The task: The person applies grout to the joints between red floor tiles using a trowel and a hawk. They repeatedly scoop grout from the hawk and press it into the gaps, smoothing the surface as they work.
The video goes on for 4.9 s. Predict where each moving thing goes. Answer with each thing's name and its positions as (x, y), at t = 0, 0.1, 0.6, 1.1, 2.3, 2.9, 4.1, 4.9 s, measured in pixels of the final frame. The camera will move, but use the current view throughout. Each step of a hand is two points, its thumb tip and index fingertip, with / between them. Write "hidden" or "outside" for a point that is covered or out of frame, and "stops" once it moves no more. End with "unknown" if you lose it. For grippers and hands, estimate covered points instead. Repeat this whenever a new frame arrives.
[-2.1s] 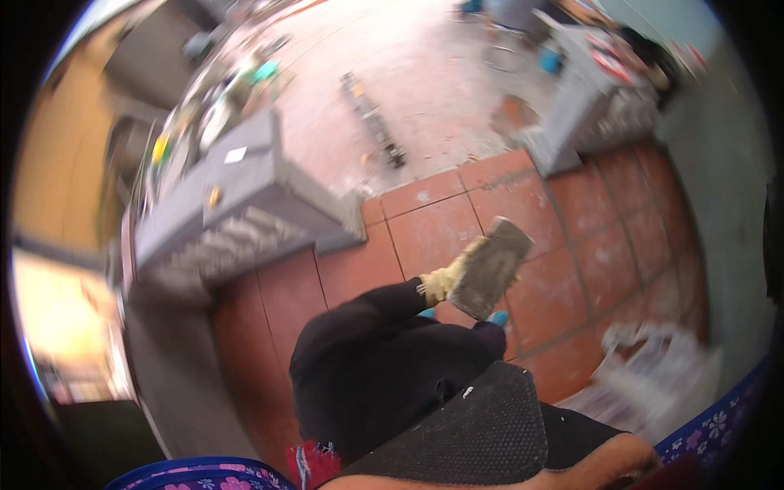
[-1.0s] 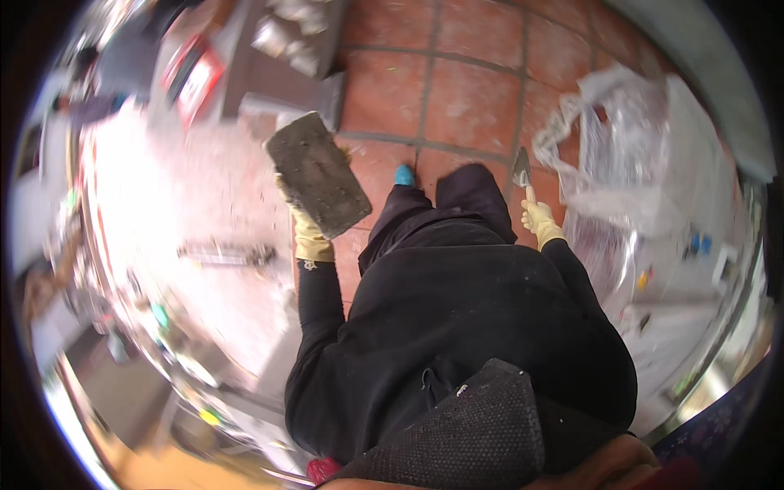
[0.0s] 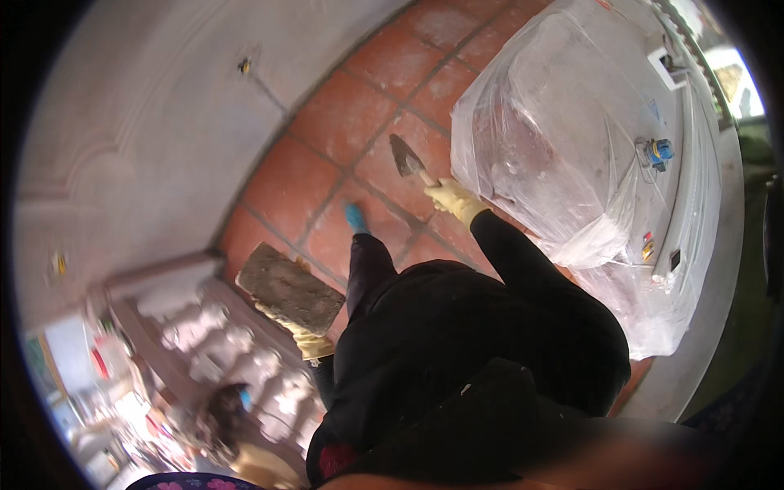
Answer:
rectangular mortar hawk: (290, 288) (277, 237) (326, 46) outside outside outside outside outside
pointed trowel with wooden handle: (413, 164) (414, 164) (459, 121) (461, 14) outside hidden outside outside
left hand: (260, 295)/(275, 256) (243, 242)/(266, 205) (296, 31)/(336, 27) outside outside outside outside outside
right hand: (428, 191)/(431, 194) (426, 188)/(429, 190) (458, 145)/(462, 151) (466, 31)/(467, 40) outside (544, 3)/(545, 12) outside outside

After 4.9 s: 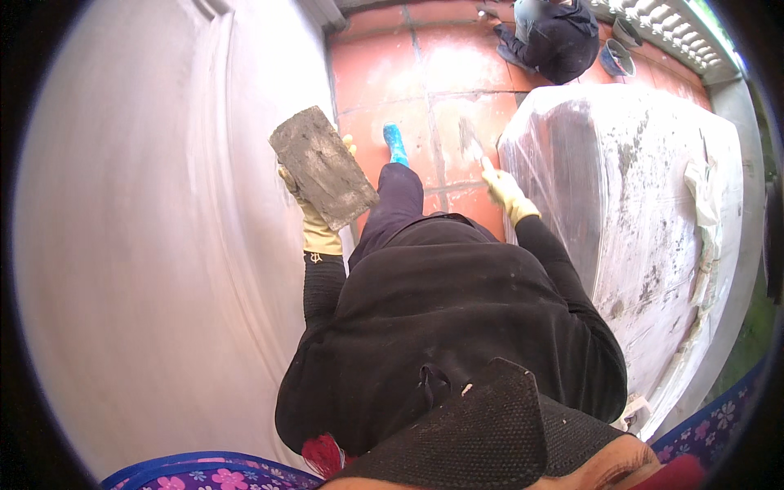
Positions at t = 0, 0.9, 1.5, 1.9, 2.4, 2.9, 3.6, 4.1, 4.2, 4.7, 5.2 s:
rectangular mortar hawk: (323, 168) (398, 3) outside outside outside (442, 2) (446, 4) (443, 6) (443, 6) (451, 9) (445, 37)
pointed trowel with wooden handle: (475, 147) (513, 142) (516, 113) (519, 137) (512, 135) (514, 144) (518, 143) (518, 140) (521, 131) (493, 19) (474, 28)
left hand: (276, 172)/(315, 132) outside outside outside outside outside outside outside outside outside/(464, 0) (433, 10)/(447, 24)
right hand: (482, 173)/(483, 186) (514, 156)/(511, 171) (512, 125)/(508, 140) (514, 145)/(508, 161) (506, 146)/(504, 158) (505, 151)/(502, 166) (511, 149)/(505, 166) (510, 149)/(506, 162) (510, 143)/(508, 155) (477, 43)/(478, 50) (461, 54)/(465, 56)

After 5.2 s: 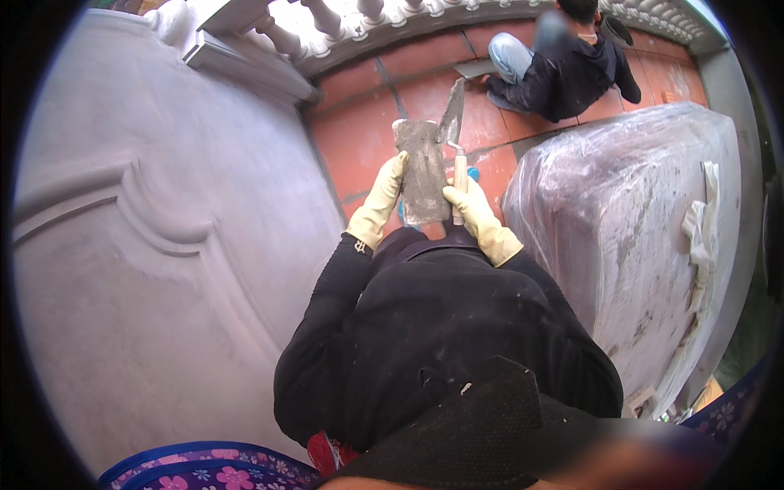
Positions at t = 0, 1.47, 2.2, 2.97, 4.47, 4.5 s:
rectangular mortar hawk: (423, 171) (426, 102) (423, 86) (428, 104) (387, 122) (388, 122)
pointed trowel with wooden handle: (454, 137) (456, 174) (476, 180) (494, 120) (466, 163) (466, 164)
left hand: (402, 153)/(422, 150) (425, 100)/(420, 96) (410, 87)/(413, 82) (406, 103)/(414, 103) (373, 126)/(379, 120) (374, 126)/(380, 121)
right hand: (444, 188)/(449, 179) (467, 205)/(474, 201) (482, 211)/(488, 210) (483, 157)/(497, 149) (469, 198)/(476, 193) (470, 199)/(477, 194)

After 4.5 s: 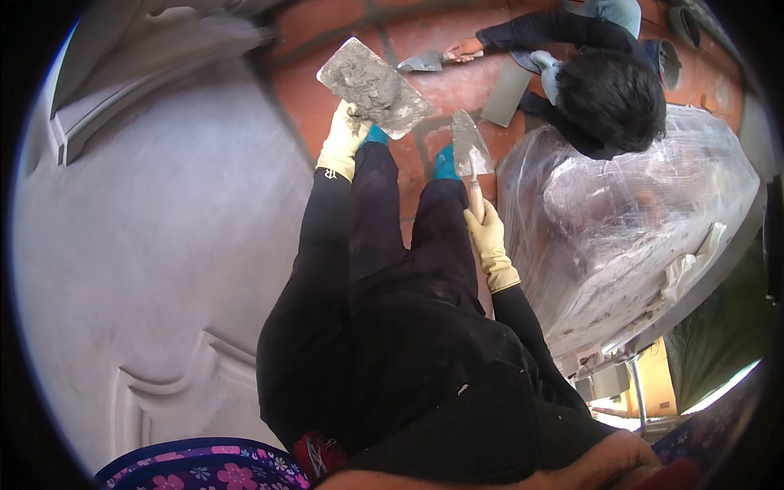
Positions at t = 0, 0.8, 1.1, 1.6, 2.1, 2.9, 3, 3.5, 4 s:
rectangular mortar hawk: (372, 88) (421, 81) (425, 65) (431, 58) (451, 50) (319, 104) (306, 108) (324, 92) (328, 76)
pointed trowel with wooden handle: (470, 159) (493, 190) (493, 182) (495, 156) (453, 78) (501, 208) (508, 218) (525, 205) (526, 190)
left hand: (353, 96)/(361, 83) (402, 72)/(409, 76) (404, 58)/(415, 56) (418, 54)/(430, 50) (452, 48)/(454, 37) (319, 109)/(325, 86) (307, 113)/(308, 87) (321, 101)/(317, 75) (322, 87)/(318, 56)
right hand: (466, 212)/(475, 199) (477, 234)/(486, 224) (475, 224)/(485, 214) (469, 197)/(478, 190) (437, 119)/(453, 97) (480, 247)/(499, 233) (486, 256)/(506, 243) (500, 243)/(522, 232) (501, 229)/(520, 217)

